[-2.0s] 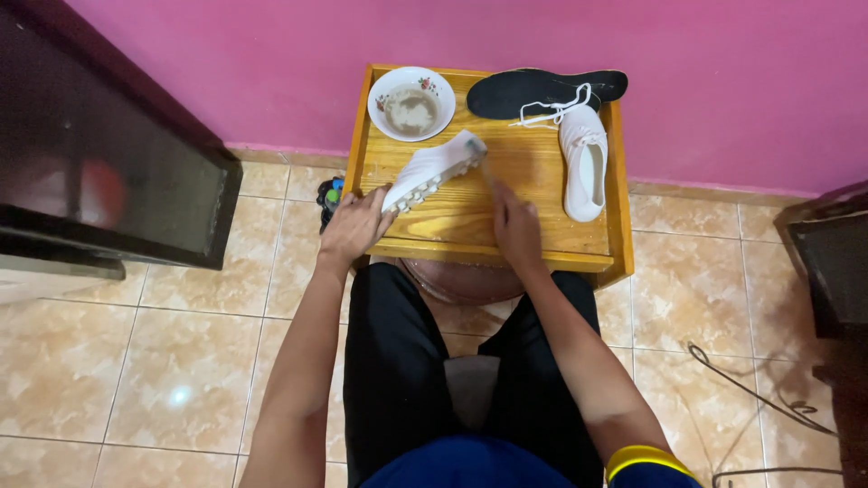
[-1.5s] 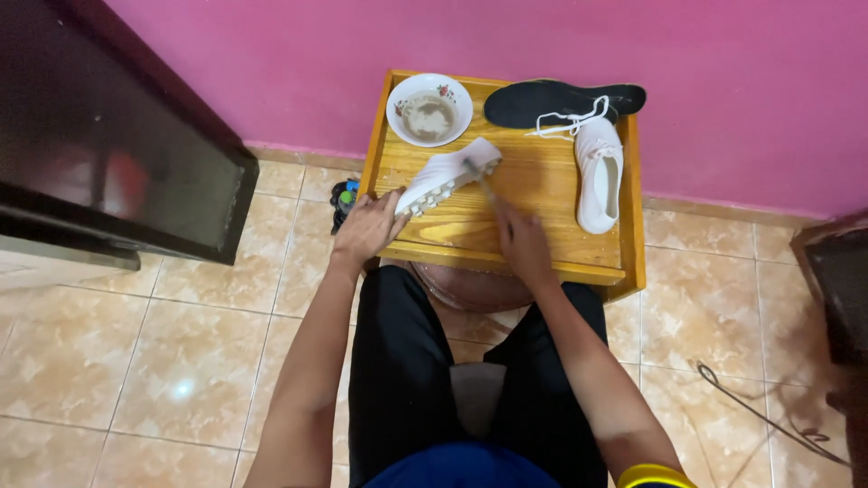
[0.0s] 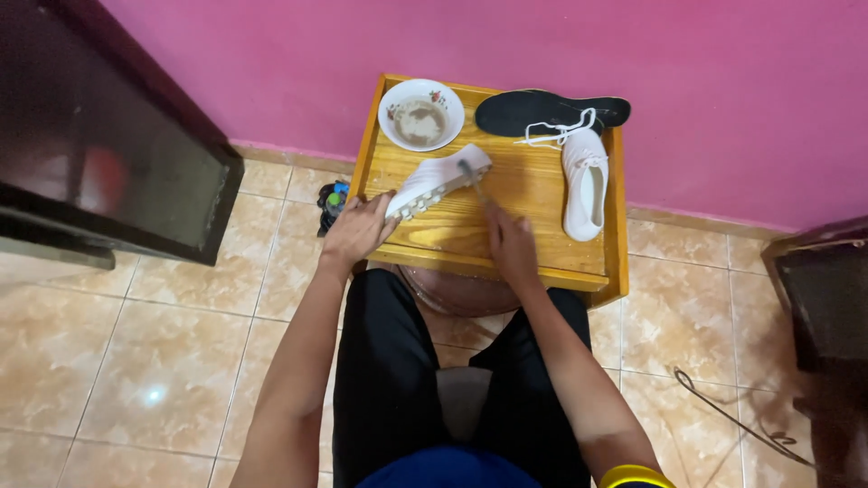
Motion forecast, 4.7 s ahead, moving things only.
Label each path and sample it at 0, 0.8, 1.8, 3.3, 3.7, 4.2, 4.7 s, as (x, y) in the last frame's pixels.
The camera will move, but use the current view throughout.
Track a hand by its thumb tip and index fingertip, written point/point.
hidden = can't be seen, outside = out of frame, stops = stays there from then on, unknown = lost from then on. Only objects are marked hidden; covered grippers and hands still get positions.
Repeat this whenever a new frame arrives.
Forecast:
toothbrush: (483, 197) (500, 188) (504, 187) (492, 191) (483, 196) (493, 191) (505, 185)
right hand: (490, 217)/(486, 212) (504, 213)/(501, 192) (509, 211)/(506, 192) (501, 217)/(499, 206) (490, 221)/(487, 207) (501, 215)/(500, 207) (511, 208)/(506, 192)

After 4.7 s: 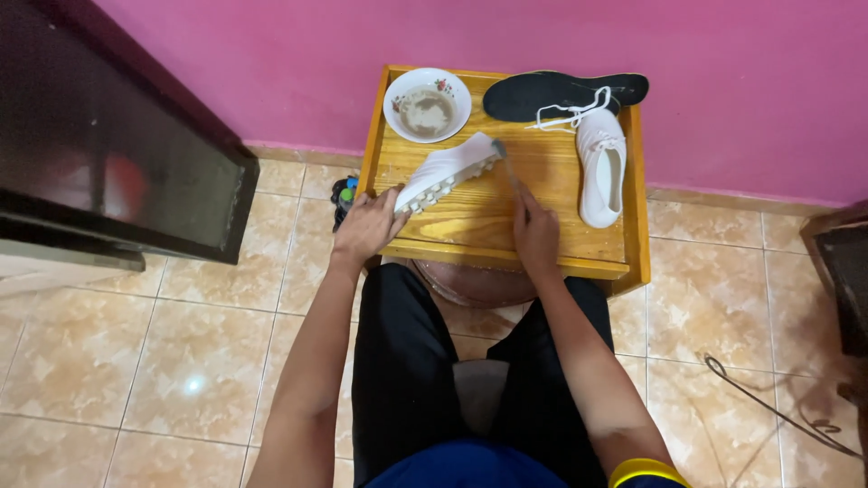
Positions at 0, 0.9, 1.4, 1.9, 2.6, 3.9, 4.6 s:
toothbrush: (513, 178) (510, 180) (503, 185) (489, 193) (489, 195) (490, 193) (484, 197)
right hand: (520, 201)/(514, 184) (518, 203)/(514, 191) (511, 211)/(508, 205) (496, 218)/(495, 216) (498, 220)/(497, 215) (498, 219)/(493, 205) (494, 222)/(489, 217)

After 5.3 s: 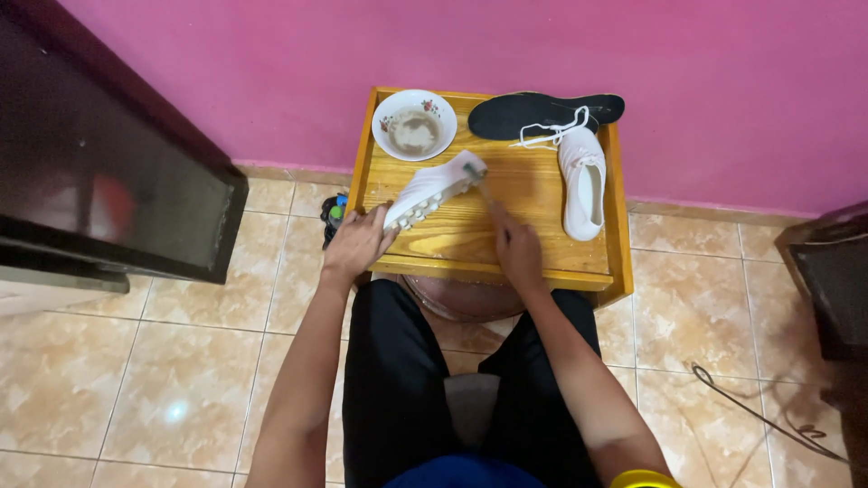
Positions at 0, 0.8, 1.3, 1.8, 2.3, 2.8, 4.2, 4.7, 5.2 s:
toothbrush: (488, 199) (479, 207) (434, 237) (414, 249) (426, 245) (441, 231) (464, 233) (442, 238) (432, 238)
left hand: (395, 230)/(384, 211) (395, 230)/(388, 208) (392, 232)/(384, 203) (394, 238)/(382, 200) (395, 238)/(382, 203) (396, 237)/(385, 218) (399, 247)/(403, 218) (396, 236)/(389, 213) (398, 239)/(384, 206)
right hand: (499, 225)/(493, 206) (484, 234)/(481, 227) (439, 266)/(438, 242) (422, 277)/(418, 252) (431, 268)/(428, 258) (451, 259)/(447, 247) (469, 259)/(467, 242) (454, 265)/(449, 249) (445, 271)/(441, 263)

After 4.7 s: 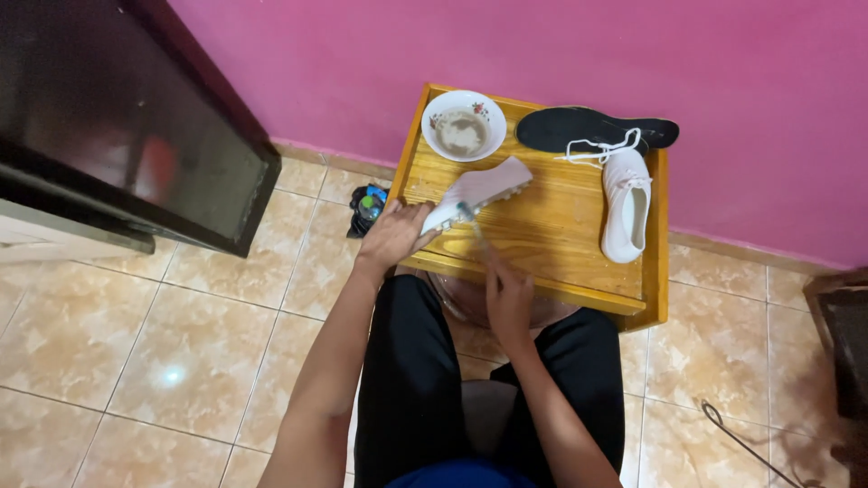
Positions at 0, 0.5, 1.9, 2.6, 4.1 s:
toothbrush: (481, 239) (469, 237) (493, 223) (524, 213) (542, 210)
right hand: (489, 267)/(486, 251) (478, 271)/(475, 263) (500, 253)/(498, 232) (534, 240)/(526, 220) (541, 233)/(542, 211)

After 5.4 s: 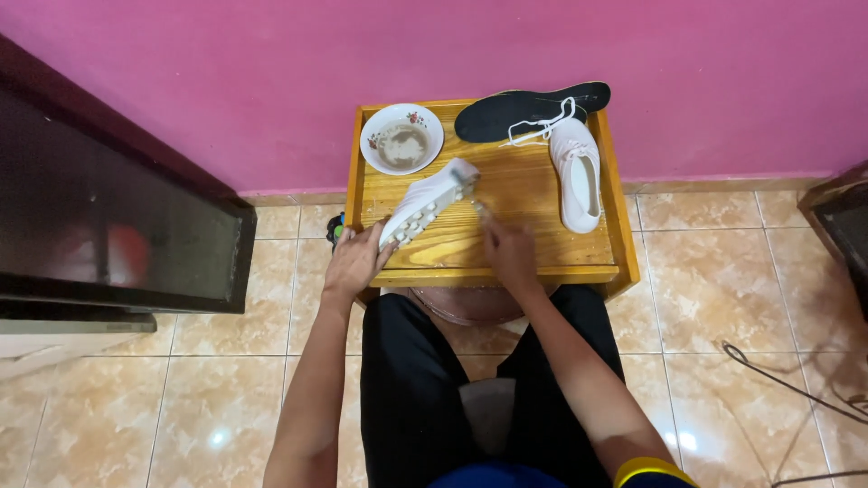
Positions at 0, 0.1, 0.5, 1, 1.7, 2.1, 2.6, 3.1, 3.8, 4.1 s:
right hand: (484, 227)/(482, 222) (492, 221)/(490, 213) (479, 231)/(477, 226) (488, 230)/(487, 231) (489, 225)/(487, 219) (476, 233)/(472, 224) (489, 223)/(487, 218) (496, 220)/(490, 210) (497, 221)/(493, 205) (491, 225)/(486, 224)

